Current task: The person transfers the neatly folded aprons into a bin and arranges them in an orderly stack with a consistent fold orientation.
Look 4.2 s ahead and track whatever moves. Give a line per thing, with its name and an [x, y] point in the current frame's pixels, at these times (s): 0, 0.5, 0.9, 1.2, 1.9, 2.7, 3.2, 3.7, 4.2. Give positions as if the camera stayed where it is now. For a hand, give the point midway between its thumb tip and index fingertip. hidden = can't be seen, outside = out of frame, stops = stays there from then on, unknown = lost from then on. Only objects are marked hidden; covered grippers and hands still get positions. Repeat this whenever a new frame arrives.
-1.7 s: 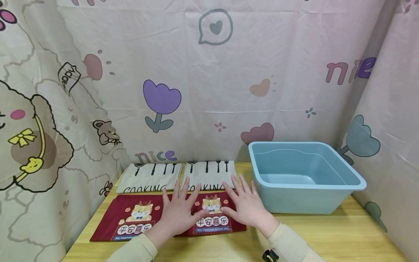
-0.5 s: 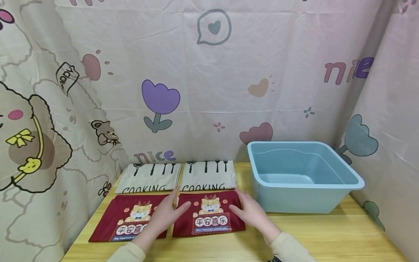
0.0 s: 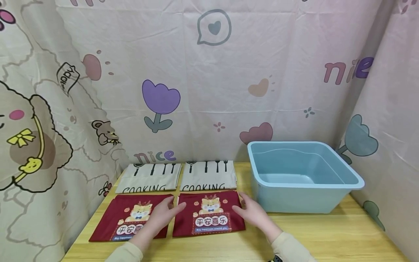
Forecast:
folded red apron with cartoon print: [209, 213] [209, 213] [209, 213] [208, 212] [206, 210] [198, 197] [196, 189] [202, 179] [221, 169]
left hand: [174, 202] [173, 205] [172, 206] [170, 204] [168, 205] [156, 192] [153, 183] [158, 172] [176, 161]
right hand: [232, 201] [236, 204] [237, 204] [235, 204] [232, 199] [227, 186] [227, 177] [234, 167] [255, 157]

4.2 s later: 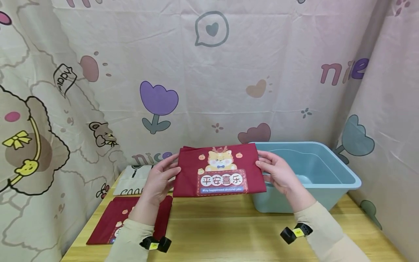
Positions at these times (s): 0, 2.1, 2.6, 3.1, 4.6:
folded red apron with cartoon print: [219, 170] [297, 158] [297, 161] [286, 179] [286, 179]
left hand: [174, 162] [255, 148] [258, 151] [256, 158] [246, 176]
right hand: [253, 157] [326, 145] [326, 147] [317, 150] [284, 169]

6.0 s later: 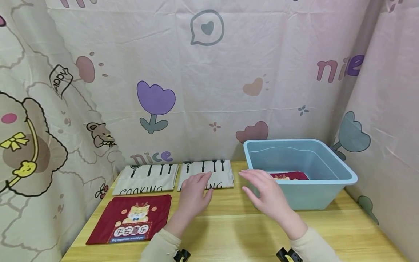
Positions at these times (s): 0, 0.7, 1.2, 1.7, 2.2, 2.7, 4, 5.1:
folded red apron with cartoon print: [133, 219] [133, 219] [133, 219] [133, 219] [133, 219] [135, 219] [183, 214] [187, 215]
left hand: [207, 182] [188, 189] [172, 194] [159, 203] [148, 211] [151, 215] [197, 212] [182, 202]
right hand: [238, 183] [220, 198] [216, 200] [213, 204] [207, 207] [204, 208] [215, 201] [217, 201]

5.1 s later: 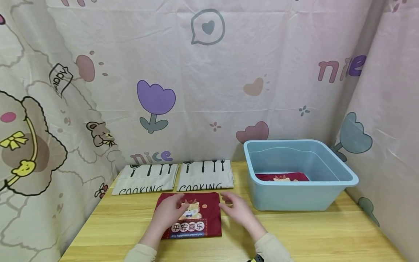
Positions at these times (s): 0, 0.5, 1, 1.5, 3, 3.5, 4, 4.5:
folded red apron with cartoon print: [187, 215] [187, 215] [187, 215] [187, 215] [188, 217] [188, 217] [190, 207] [189, 199]
left hand: [181, 202] [163, 200] [149, 201] [148, 206] [154, 210] [154, 209] [151, 202] [148, 191]
right hand: [216, 201] [214, 203] [215, 206] [215, 206] [212, 207] [213, 207] [217, 199] [218, 188]

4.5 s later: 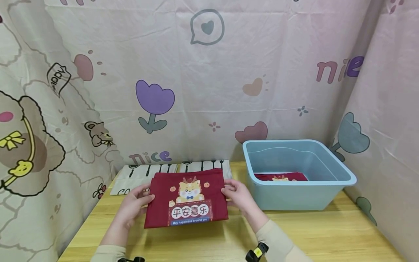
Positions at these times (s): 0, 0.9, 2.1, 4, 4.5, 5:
folded red apron with cartoon print: [188, 199] [191, 184] [224, 166] [286, 154] [289, 154] [284, 175]
left hand: [147, 192] [146, 174] [178, 156] [244, 148] [250, 147] [250, 150]
right hand: [217, 188] [223, 174] [258, 155] unknown

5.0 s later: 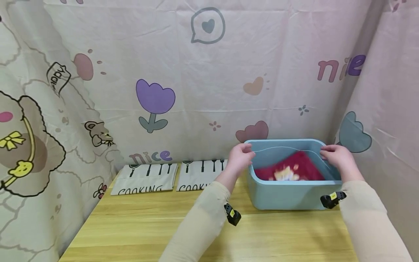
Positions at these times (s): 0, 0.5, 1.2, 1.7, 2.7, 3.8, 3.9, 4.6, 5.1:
folded white apron with utensil print: [204, 175] [204, 175] [204, 175] [204, 175] [204, 175] [206, 176] [206, 177] [205, 188] [204, 194]
left hand: [251, 150] [247, 151] [237, 153] [223, 160] [205, 179] [199, 189] [199, 190] [197, 203] [195, 210]

